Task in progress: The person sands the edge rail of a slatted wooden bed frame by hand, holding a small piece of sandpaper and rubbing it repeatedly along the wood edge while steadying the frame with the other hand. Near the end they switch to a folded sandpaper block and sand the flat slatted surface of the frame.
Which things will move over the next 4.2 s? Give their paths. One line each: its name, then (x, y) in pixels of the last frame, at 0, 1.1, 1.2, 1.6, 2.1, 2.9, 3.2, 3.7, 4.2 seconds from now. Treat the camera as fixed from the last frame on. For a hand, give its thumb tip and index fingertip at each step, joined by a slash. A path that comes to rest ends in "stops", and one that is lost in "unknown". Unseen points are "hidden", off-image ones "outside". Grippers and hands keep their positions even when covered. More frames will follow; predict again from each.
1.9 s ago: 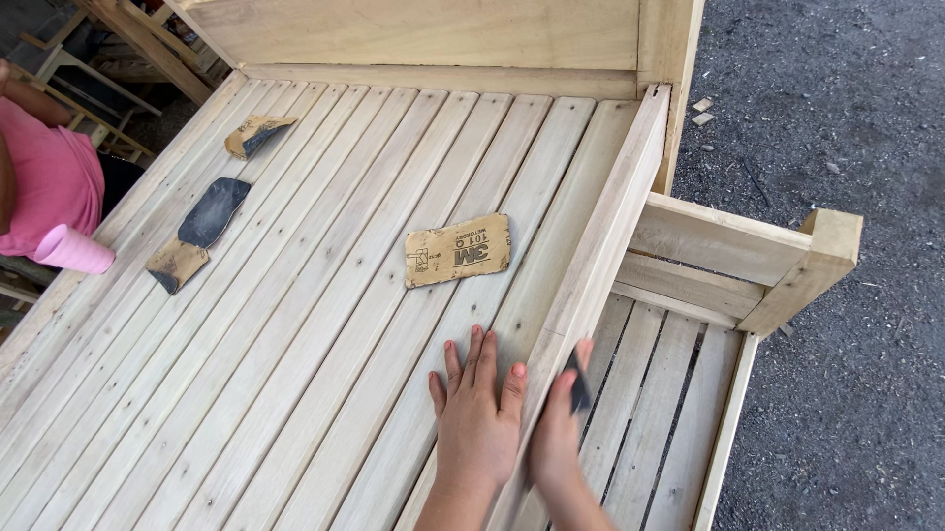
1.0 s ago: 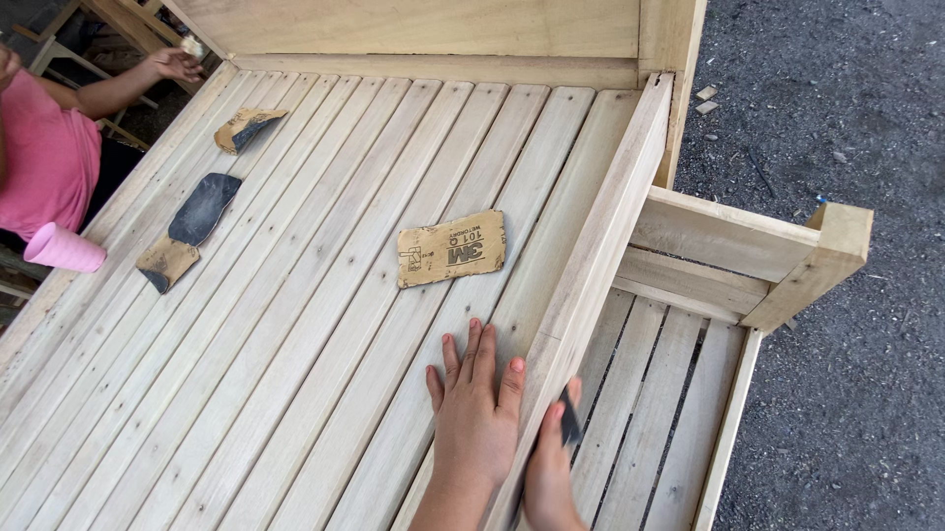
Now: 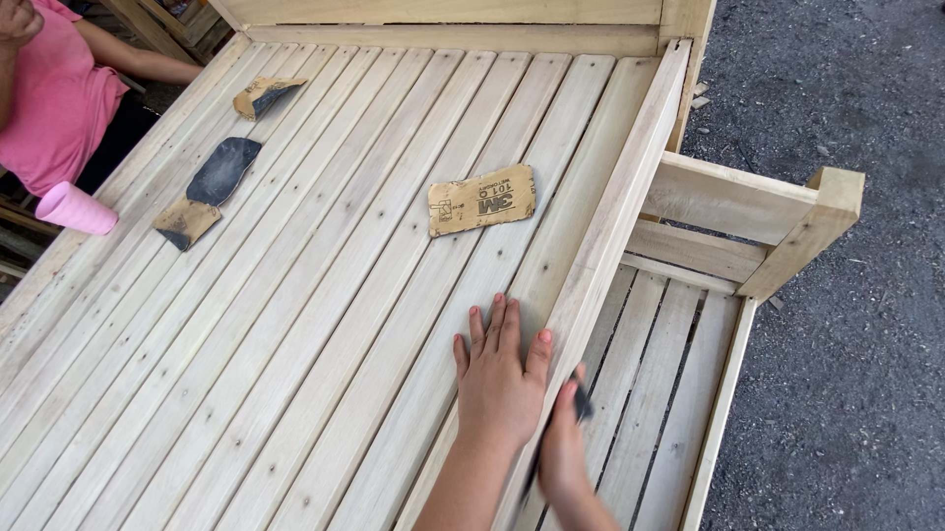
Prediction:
small folded black sandpaper piece: (579, 400) outside outside outside (529, 510) (527, 482) (565, 416) (567, 418) (594, 371)
left hand: (545, 332)/(506, 302) outside/(434, 484) outside/(433, 482) (472, 522)/(444, 457) (478, 471)/(468, 414) (505, 416)/(489, 370) (527, 377)/(504, 338) (562, 314)/(528, 280) (574, 288)/(538, 258)
right hand: (570, 385)/(553, 364) outside/(517, 526) outside/(518, 494) outside/(528, 484) (520, 506)/(542, 442) (525, 471)/(548, 398) (555, 405)/(579, 355) (571, 389)/(591, 347) (598, 334)/(606, 315)

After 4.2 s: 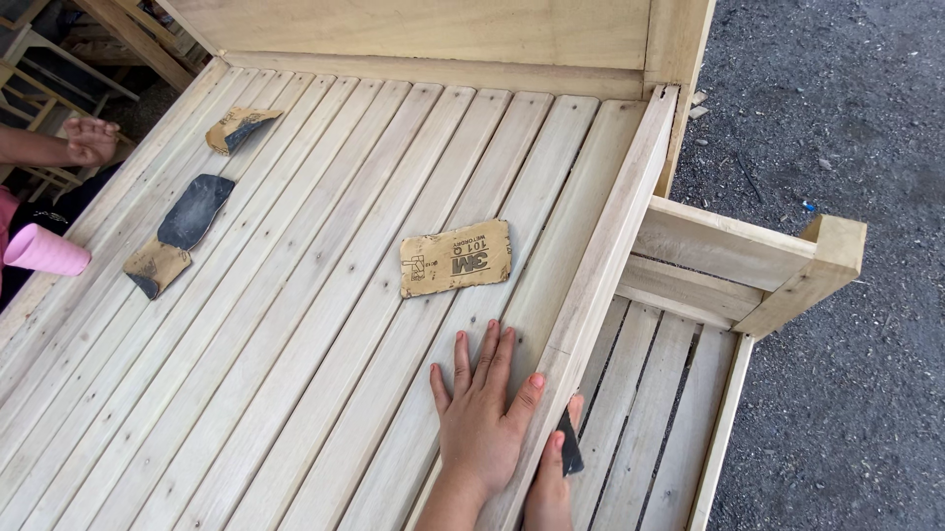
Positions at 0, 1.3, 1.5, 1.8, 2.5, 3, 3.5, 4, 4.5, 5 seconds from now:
small folded black sandpaper piece: (569, 445) outside outside outside outside outside outside outside outside outside
left hand: (540, 374)/(506, 329) outside/(455, 485) outside outside outside outside outside outside outside outside
right hand: (572, 409)/(584, 378) outside/(518, 503) outside/(497, 512) outside outside outside outside outside outside outside

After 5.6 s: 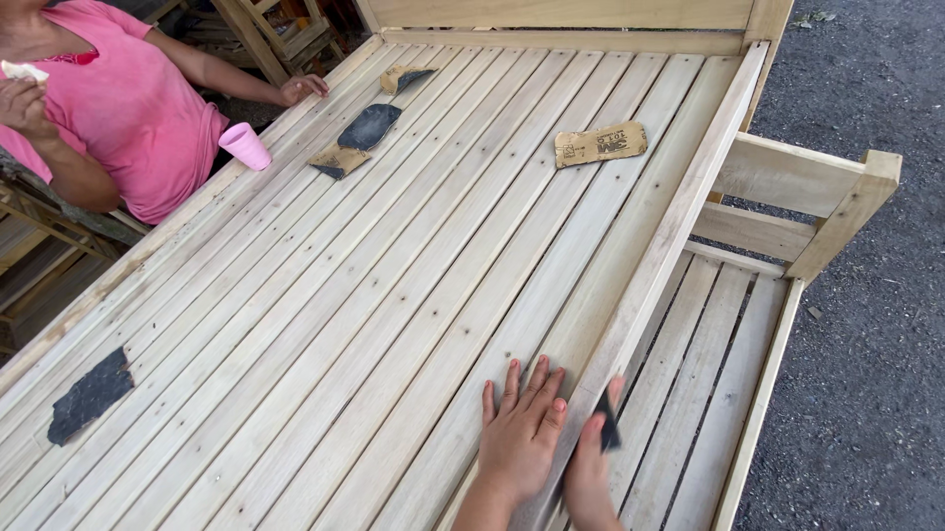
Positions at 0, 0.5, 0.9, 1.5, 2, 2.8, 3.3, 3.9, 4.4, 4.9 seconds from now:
small folded black sandpaper piece: (607, 423) (580, 455) (541, 517) (567, 498) (553, 519) (635, 363) (653, 332) (651, 333) (664, 302) (646, 345)
left hand: (562, 398)/(557, 368) (523, 430)/(513, 387) (527, 424)/(511, 383) (550, 422)/(518, 377) (551, 418)/(518, 369) (552, 408)/(524, 361) (559, 395)/(533, 353) (559, 392)/(531, 351) (563, 378)/(533, 328) (563, 380)/(535, 329)
right hand: (604, 409)/(614, 371) (564, 419)/(601, 375) (527, 492)/(576, 430) (552, 466)/(594, 418) (547, 506)/(577, 430) (623, 365)/(634, 338) (649, 327)/(648, 307) (639, 331)/(653, 305) (642, 294)/(665, 274) (629, 341)/(646, 319)

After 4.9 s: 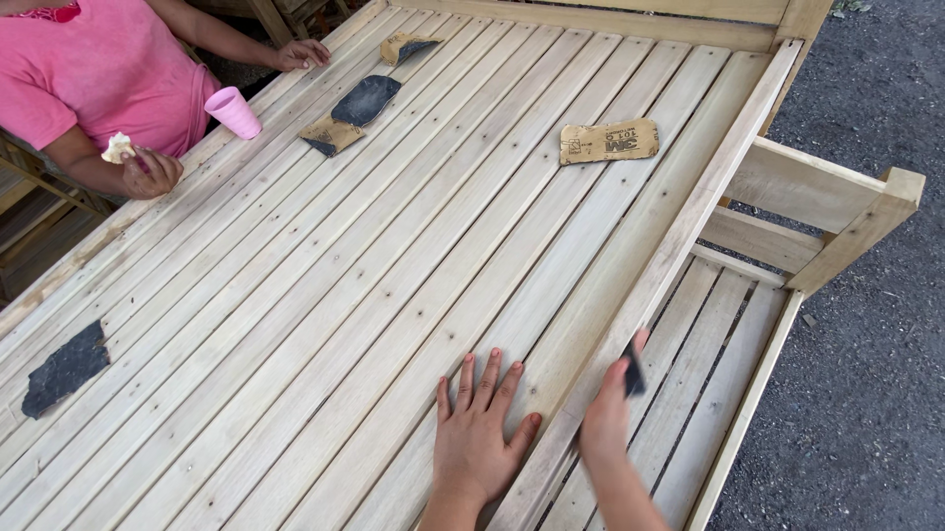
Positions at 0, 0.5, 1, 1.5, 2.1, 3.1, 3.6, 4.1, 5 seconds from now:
small folded black sandpaper piece: (632, 372) (575, 468) (548, 514) outside (570, 484) (555, 516) (544, 530) (550, 519) (629, 380)
right hand: (614, 369)/(635, 342) (565, 453)/(595, 409) (541, 503)/(578, 447) (532, 518)/(572, 465) (567, 469)/(586, 431) (556, 496)/(574, 456) (551, 514)/(574, 465) (555, 503)/(580, 451) (626, 373)/(630, 345)

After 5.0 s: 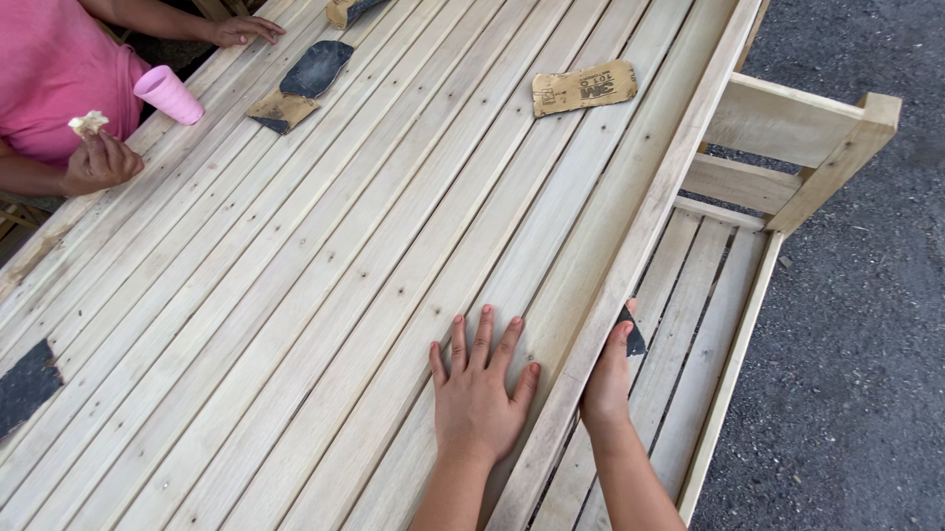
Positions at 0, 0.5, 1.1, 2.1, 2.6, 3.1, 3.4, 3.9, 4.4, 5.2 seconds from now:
small folded black sandpaper piece: (631, 333) (642, 301) (623, 346) (636, 321) (630, 332) (629, 338) (621, 353) (629, 340) (616, 376) outside
left hand: (536, 368)/(517, 323) (541, 355)/(520, 311) (542, 358)/(522, 311) (540, 355)/(520, 311) (543, 352)/(524, 307) (543, 351)/(524, 306) (543, 349)/(525, 304) (540, 350)/(521, 307) (523, 414)/(496, 363) outside/(444, 492)
right hand: (628, 326)/(627, 298) (626, 294)/(643, 273) (605, 342)/(624, 307) (630, 312)/(625, 287) (621, 321)/(625, 296) (620, 331)/(630, 296) (616, 349)/(615, 321) (625, 330)/(621, 309) (608, 362)/(575, 342) outside/(519, 522)

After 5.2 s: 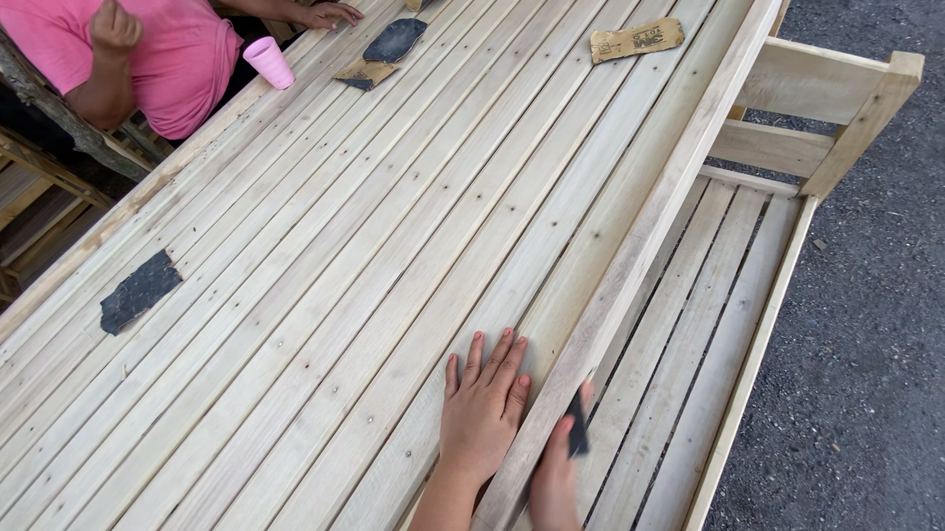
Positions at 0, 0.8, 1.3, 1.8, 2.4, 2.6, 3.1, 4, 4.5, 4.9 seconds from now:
small folded black sandpaper piece: (577, 425) (593, 383) (559, 455) (544, 477) (545, 472) (625, 322) (586, 390) (500, 524) (504, 524) (572, 402)
left hand: (528, 377)/(521, 340) (501, 406)/(486, 365) (519, 383)/(503, 344) (516, 368)/(501, 329) (518, 377)/(500, 339) (518, 379)/(499, 340) (514, 387)/(495, 344) (513, 379)/(494, 336) stops
right hand: (568, 415)/(582, 380) (568, 368)/(598, 334) (540, 435)/(584, 384) (530, 450)/(570, 395) (529, 450)/(577, 400) (614, 317)/(626, 284) (568, 381)/(599, 345) (489, 509)/(540, 445) (497, 504)/(542, 441) (557, 405)/(583, 365)

